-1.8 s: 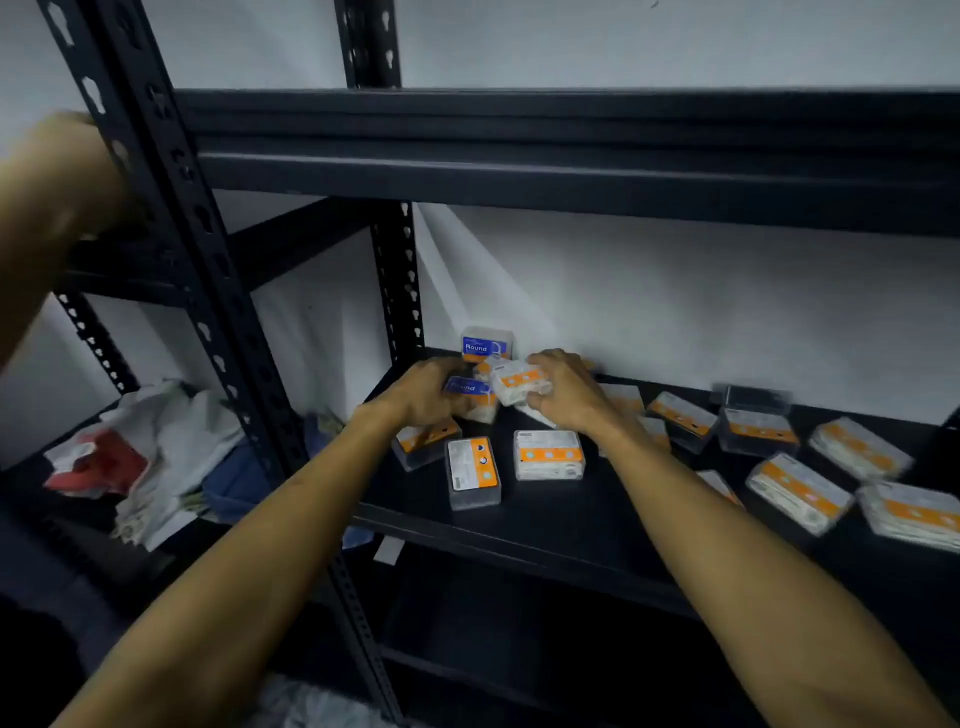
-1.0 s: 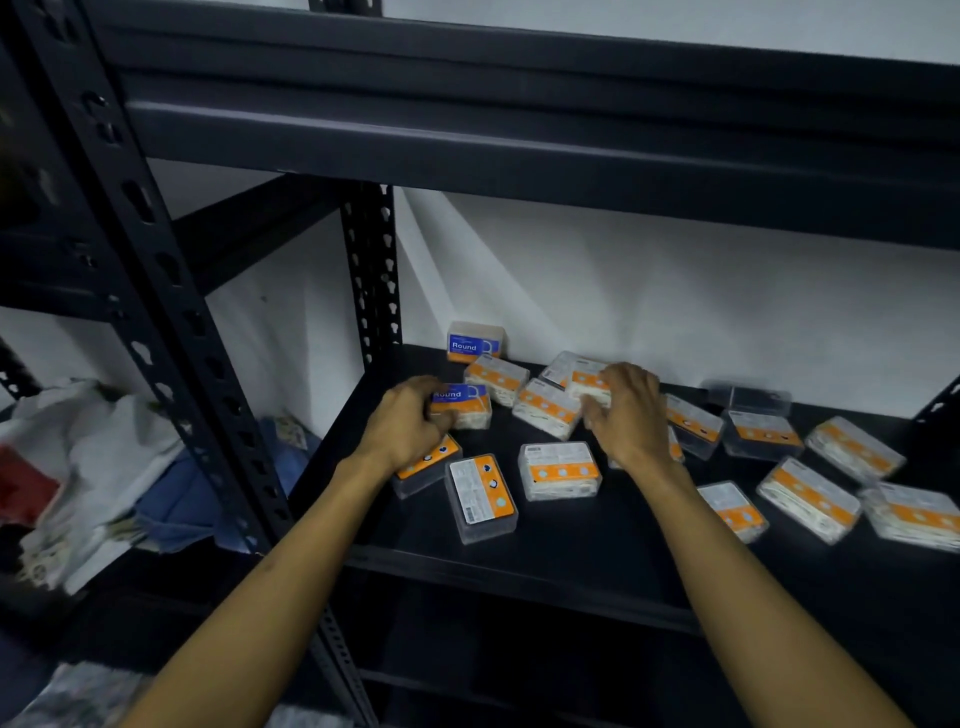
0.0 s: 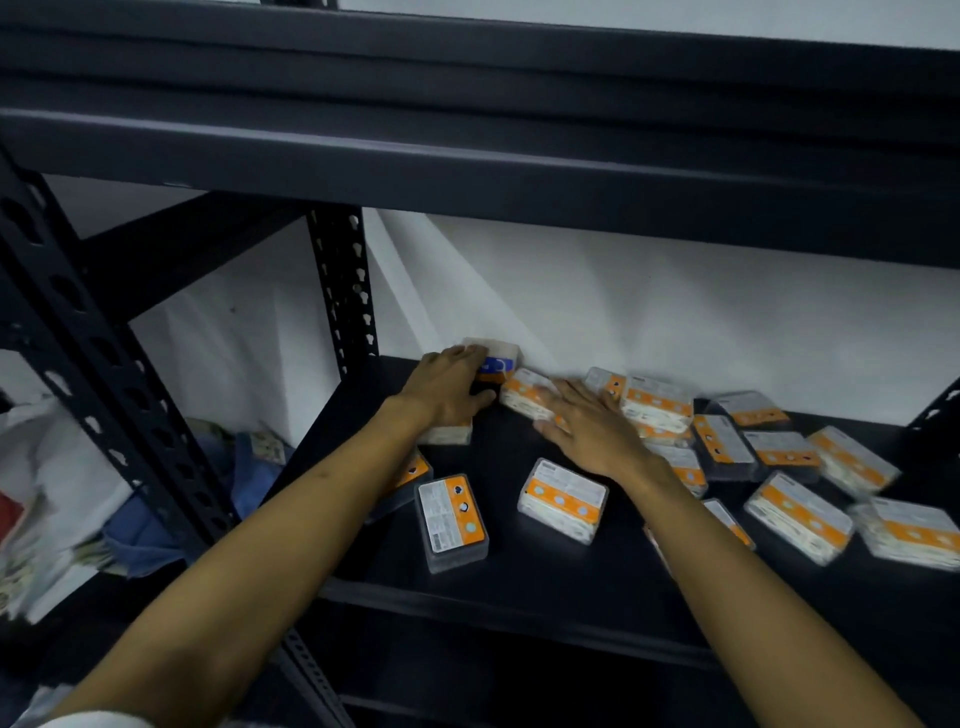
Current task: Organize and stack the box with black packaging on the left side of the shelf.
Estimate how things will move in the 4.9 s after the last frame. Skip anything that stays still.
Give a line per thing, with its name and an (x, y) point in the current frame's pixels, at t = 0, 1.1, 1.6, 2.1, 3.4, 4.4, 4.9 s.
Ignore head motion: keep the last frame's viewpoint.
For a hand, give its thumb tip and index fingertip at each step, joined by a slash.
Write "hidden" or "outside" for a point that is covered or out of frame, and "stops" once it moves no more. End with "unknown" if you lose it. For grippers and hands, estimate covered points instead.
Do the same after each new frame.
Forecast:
black Charcoal box: (405, 480) (405, 480) (396, 473) (431, 441) (436, 432) (435, 430) (432, 438)
black Charcoal box: (451, 521) (451, 521) (451, 521) (451, 521) (451, 521) (507, 497) (501, 489)
black Charcoal box: (605, 384) (680, 408) stops
black Charcoal box: (723, 446) (817, 468) stops
dark box with orange label: (749, 410) (812, 423) stops
blue Round box: (447, 429) (441, 420) (442, 420) (490, 416) (567, 425) (573, 431) (573, 431)
blue Round box: (494, 360) (568, 370) stops
white and orange box: (657, 402) (744, 426) stops
white and orange box: (562, 500) (562, 500) (570, 498) (571, 513) (631, 525) (659, 531) (659, 531)
white and orange box: (530, 393) (618, 405) stops
white and orange box: (663, 431) (744, 458) stops
white and orange box: (678, 467) (742, 495) stops
white and orange box: (720, 528) (746, 573) stops
left hand: (493, 390)/(483, 343) (437, 424)/(435, 401) (404, 484)/(392, 457) (427, 473)/(428, 416) (427, 422)/(417, 380) (488, 471)/(494, 458) (419, 448)/(423, 415)
right hand: (541, 420)/(539, 382) (524, 410)/(534, 382) (462, 434)/(463, 406) (502, 436)/(511, 413) (579, 445)/(589, 429) (497, 534)/(507, 470) (505, 528)/(512, 464)

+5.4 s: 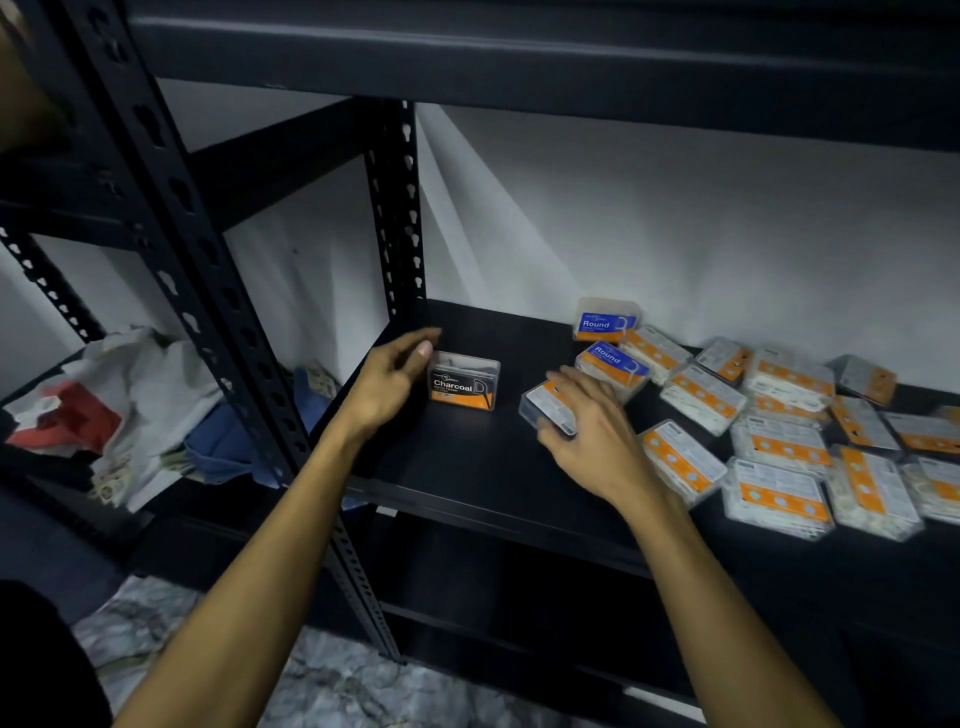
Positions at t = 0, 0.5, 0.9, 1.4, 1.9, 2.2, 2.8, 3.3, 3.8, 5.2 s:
black Charcoal box: (549, 408) (580, 414) (542, 406) (556, 394) (564, 399) (581, 395) (592, 383) (566, 394) (505, 373) (472, 370)
left hand: (432, 350)/(442, 334) (430, 371)/(435, 359) (436, 359)/(437, 341) (488, 350)/(492, 338) (553, 383)/(574, 358) (575, 400)/(595, 366) (571, 367)/(582, 340) (448, 338)/(441, 324) (444, 373)/(435, 360) (450, 377)/(447, 362)
right hand: (543, 420)/(552, 369) (486, 396)/(482, 368) (523, 414)/(533, 368) (558, 399)/(564, 393) (577, 376)/(573, 367) (577, 414)/(597, 377) (596, 384)/(598, 349) (570, 399)/(575, 364) (513, 378)/(513, 344) (493, 379)/(485, 351)

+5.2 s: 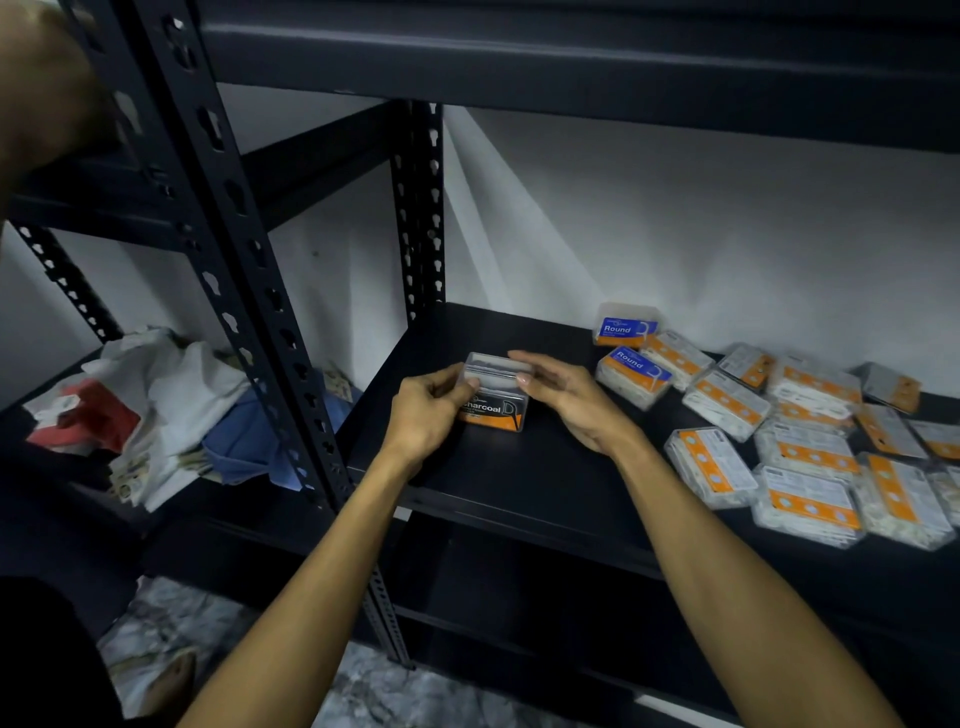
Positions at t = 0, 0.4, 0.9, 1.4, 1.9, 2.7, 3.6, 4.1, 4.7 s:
black Charcoal box: (746, 365) (746, 365) (746, 365) (746, 365) (776, 361) (758, 367) (839, 367) (721, 352) (567, 369)
white and orange box: (813, 386) (813, 386) (813, 386) (813, 386) (827, 388) (856, 398) (866, 403) stops
left hand: (477, 380)/(472, 365) (492, 349)/(475, 328) (667, 393)/(667, 363) (741, 410)/(736, 385) (783, 380)/(789, 371) (767, 380)/(757, 334) (833, 384)/(870, 350) (725, 378)/(729, 315) (520, 341)/(516, 322)
right hand: (519, 383)/(510, 355) (554, 365)/(557, 336) (746, 414)/(732, 389) (835, 443)/(826, 422) (833, 415)/(847, 383) (859, 423)/(881, 398) (905, 356)/(874, 360) (747, 382)/(744, 342) (584, 385)/(583, 352)

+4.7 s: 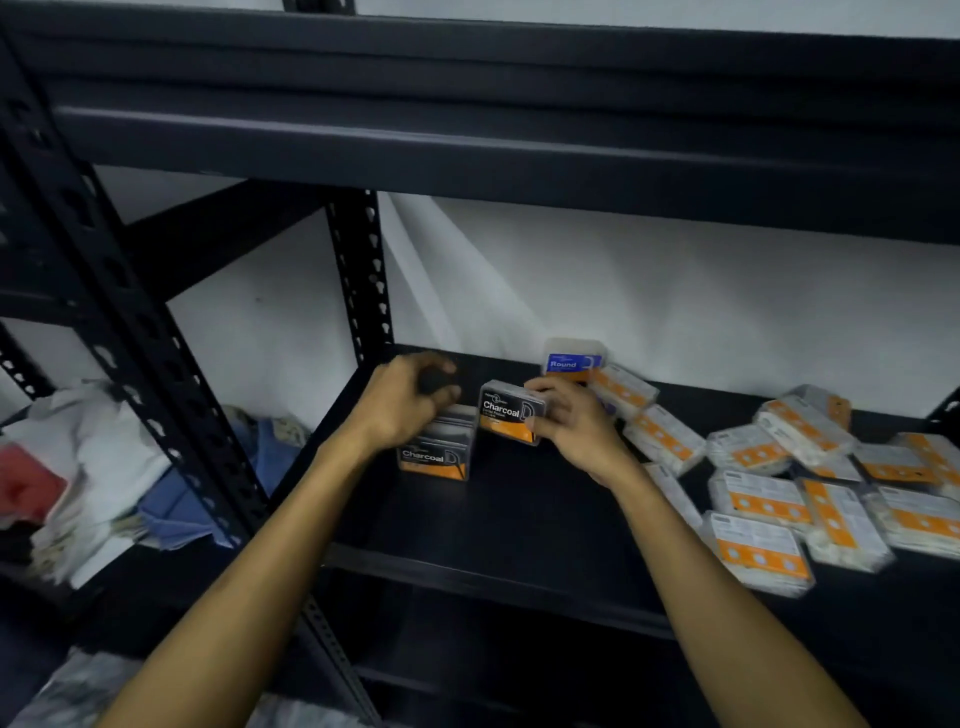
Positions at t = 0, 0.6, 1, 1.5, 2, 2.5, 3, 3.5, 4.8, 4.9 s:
black Charcoal box: (511, 411) (472, 403) (454, 400) (452, 400) (450, 402) (449, 401) (462, 402) stops
black Charcoal box: (834, 467) (834, 467) (834, 467) (834, 467) (834, 467) (834, 467) (834, 467) hidden (810, 443) (810, 442)
white and orange box: (806, 429) (806, 429) (806, 429) (806, 429) (806, 429) (806, 429) (806, 429) (806, 429) (734, 404) (730, 405)
left hand: (458, 388)/(455, 367) (438, 403)/(427, 391) (434, 405)/(436, 399) (428, 403)/(429, 399) (428, 402)/(434, 402) (429, 403)/(431, 401) (507, 378)/(477, 351) (728, 433)/(703, 394) (731, 413)/(721, 416) (732, 415)/(716, 405)
right hand: (528, 427)/(525, 393) (494, 403)/(483, 375) (460, 428)/(467, 398) (455, 471)/(462, 400) (454, 475)/(458, 389) (453, 474)/(461, 381) (546, 429)/(568, 364) (741, 454)/(761, 403) (787, 457)/(821, 454) (788, 461)/(817, 455)

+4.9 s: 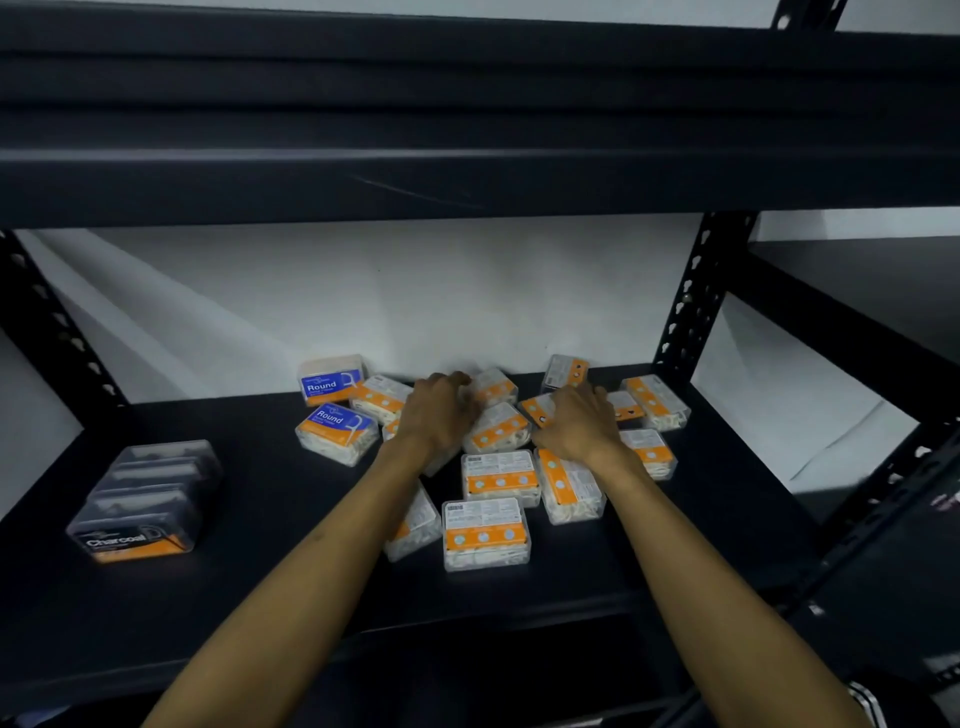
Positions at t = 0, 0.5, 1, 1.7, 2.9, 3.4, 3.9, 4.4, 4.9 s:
black Charcoal box: (542, 408) (522, 401) (383, 441) (235, 512) stops
black Charcoal box: (624, 407) (624, 407) (624, 407) (624, 407) (624, 407) (624, 407) (624, 407) (596, 409) (595, 404)
left hand: (476, 400)/(469, 393) (515, 413)/(525, 366) (367, 449)/(375, 409) (143, 495)/(148, 455) (137, 495)/(141, 457) (133, 486)/(128, 443) (358, 491)/(354, 435) (552, 438)/(547, 406) (594, 405)/(594, 399)
right hand: (527, 431)/(553, 418) (534, 379)/(520, 383) (393, 440)/(389, 413) (244, 518)/(235, 488) (235, 521)/(228, 493) (230, 543)/(256, 456) (408, 508)/(424, 448) (603, 443)/(594, 420) (641, 415)/(600, 396)

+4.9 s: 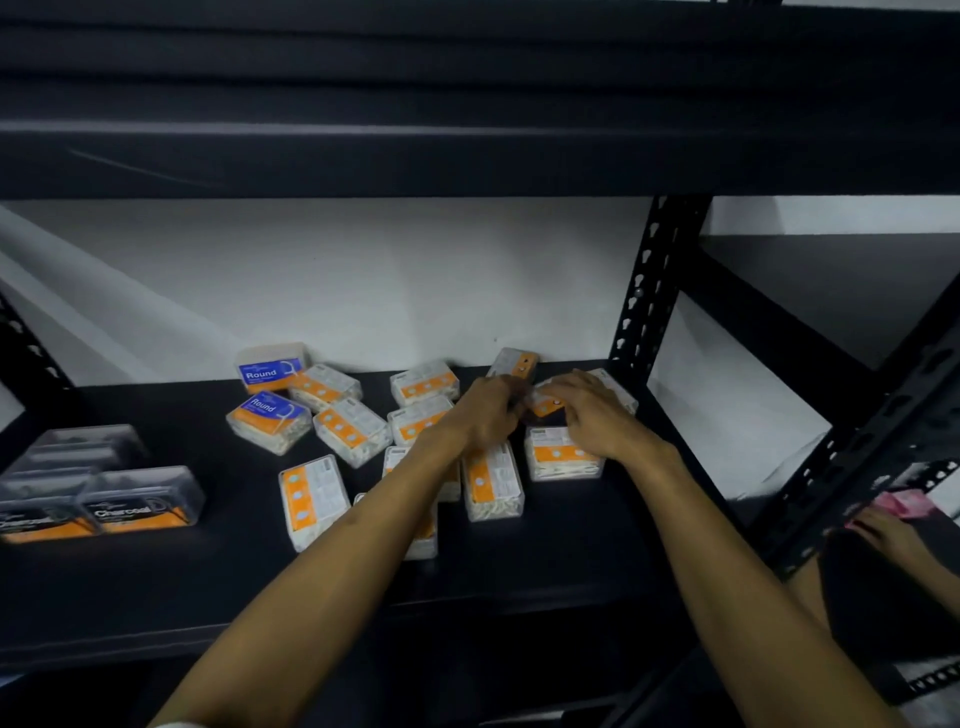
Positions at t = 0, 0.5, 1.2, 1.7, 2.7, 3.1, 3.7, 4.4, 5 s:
black Charcoal box: (546, 399) (532, 394) (479, 394) (372, 411) (233, 458) (202, 460) (173, 464) stops
left hand: (527, 400)/(531, 394) (535, 407)/(530, 393) (471, 378)/(463, 372) (328, 410)/(328, 388) (108, 477)/(64, 431) (115, 477)/(67, 431) (95, 468)/(73, 431) (27, 445)/(27, 413) (52, 446)/(70, 442)
right hand: (578, 411)/(540, 391) (538, 420)/(531, 388) (481, 405)/(480, 379) (370, 428)/(367, 394) (209, 461)/(207, 424) (192, 448)/(180, 439) (149, 477)/(151, 451) (149, 520)/(157, 444) (151, 517)/(156, 444)

